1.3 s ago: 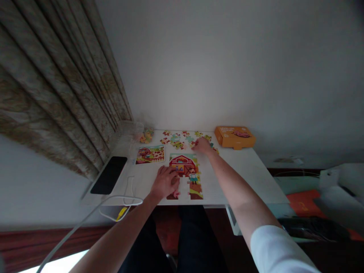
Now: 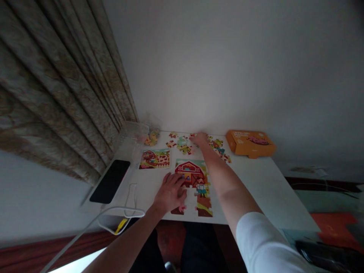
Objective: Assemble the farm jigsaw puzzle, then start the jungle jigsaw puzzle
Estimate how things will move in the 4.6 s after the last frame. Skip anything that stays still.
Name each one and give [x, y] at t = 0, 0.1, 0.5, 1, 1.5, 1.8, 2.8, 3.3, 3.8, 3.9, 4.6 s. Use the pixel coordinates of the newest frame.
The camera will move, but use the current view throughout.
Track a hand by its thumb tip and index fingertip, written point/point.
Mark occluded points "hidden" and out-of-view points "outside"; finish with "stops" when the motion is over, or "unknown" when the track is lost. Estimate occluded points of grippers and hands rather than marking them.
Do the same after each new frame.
partly assembled red barn puzzle: [192, 187] [192, 187] [192, 187] [192, 187] [192, 187] [192, 187] [192, 187] [192, 187] [190, 185] [185, 185] [184, 187]
red and yellow puzzle piece: [193, 136] [195, 136] [205, 136] [234, 183] [227, 185] [216, 185] [214, 184] [214, 184] [211, 184] [207, 184] [206, 184]
left hand: [183, 190]/[187, 182] [183, 191]/[187, 182] [183, 189]/[187, 182] [184, 187]/[187, 181] [211, 199]/[210, 186] [211, 199]/[210, 186] [211, 199]/[210, 185] [210, 188]/[210, 181] [205, 188]/[205, 176] [201, 189]/[201, 177] [200, 190]/[199, 178]

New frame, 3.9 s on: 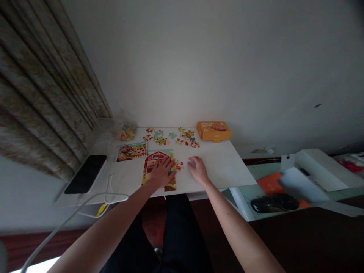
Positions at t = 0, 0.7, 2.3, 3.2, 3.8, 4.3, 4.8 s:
brown and cream puzzle piece: hidden hidden [168, 145] [190, 163] [189, 167] [190, 166] [186, 166]
left hand: [175, 171]/[175, 162] [173, 172]/[173, 163] [173, 172]/[172, 164] [173, 168]/[172, 165] [185, 172]/[190, 164] [185, 168]/[186, 166] [182, 175]/[184, 166]
right hand: [189, 162]/[188, 160] [167, 147]/[166, 144] [166, 149]/[167, 146] [191, 167]/[192, 162] [190, 168]/[190, 164] [192, 164]/[191, 162] [190, 168]/[185, 166]

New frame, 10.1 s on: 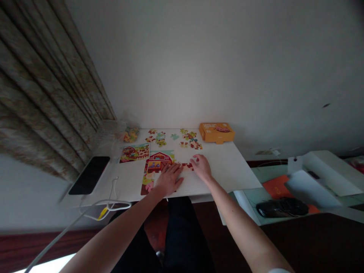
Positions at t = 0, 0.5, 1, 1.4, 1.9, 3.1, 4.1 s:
yellow patterned puzzle piece: [193, 140] [193, 140] [194, 138] [194, 150] [188, 170] [181, 169] hidden
left hand: [182, 178]/[183, 168] [180, 178]/[182, 171] [180, 178]/[182, 171] [179, 174]/[181, 167] [184, 174]/[188, 164] [160, 184]/[165, 178] [165, 190]/[166, 175]
right hand: [192, 159]/[192, 158] [187, 139]/[186, 132] [190, 138]/[192, 137] [194, 150]/[197, 147] [187, 169]/[190, 169] [182, 172]/[180, 165] [182, 172]/[180, 167]

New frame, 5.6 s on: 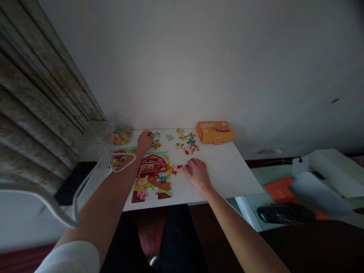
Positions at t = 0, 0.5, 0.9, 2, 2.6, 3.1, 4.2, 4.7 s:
pale blue puzzle piece: [154, 135] [157, 148] [178, 167] [184, 160] [173, 154] stops
left hand: [152, 138]/[153, 135] [161, 154]/[156, 146] [179, 170]/[177, 170] [165, 168]/[167, 163] [163, 169]/[166, 163] [163, 169]/[166, 163] [158, 148]/[155, 142] [157, 147]/[157, 143]
right hand: [185, 166]/[186, 164] [186, 166]/[186, 163] [190, 164]/[190, 162] [186, 161]/[187, 157] [175, 155]/[173, 153] [168, 162]/[168, 158] [190, 163]/[190, 161] [190, 163]/[190, 161]

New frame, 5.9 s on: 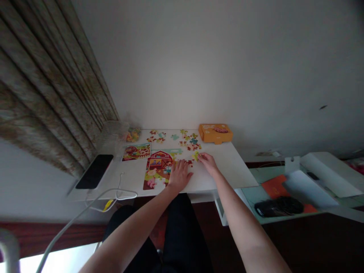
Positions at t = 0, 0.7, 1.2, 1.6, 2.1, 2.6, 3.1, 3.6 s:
yellow-green puzzle piece: [197, 156] [188, 154] [186, 156] stops
left hand: [191, 172]/[189, 164] [188, 174]/[189, 166] [188, 174]/[188, 166] [188, 174]/[189, 166] [187, 174]/[188, 165] [178, 164]/[181, 164] [165, 151]/[168, 150] [190, 152]/[191, 145]
right hand: [197, 155]/[197, 157] [188, 155]/[188, 153] [187, 157]/[186, 155] [190, 162]/[186, 160] [188, 164]/[185, 162] [188, 164]/[185, 162] [188, 164]/[185, 162] [191, 159]/[194, 155]

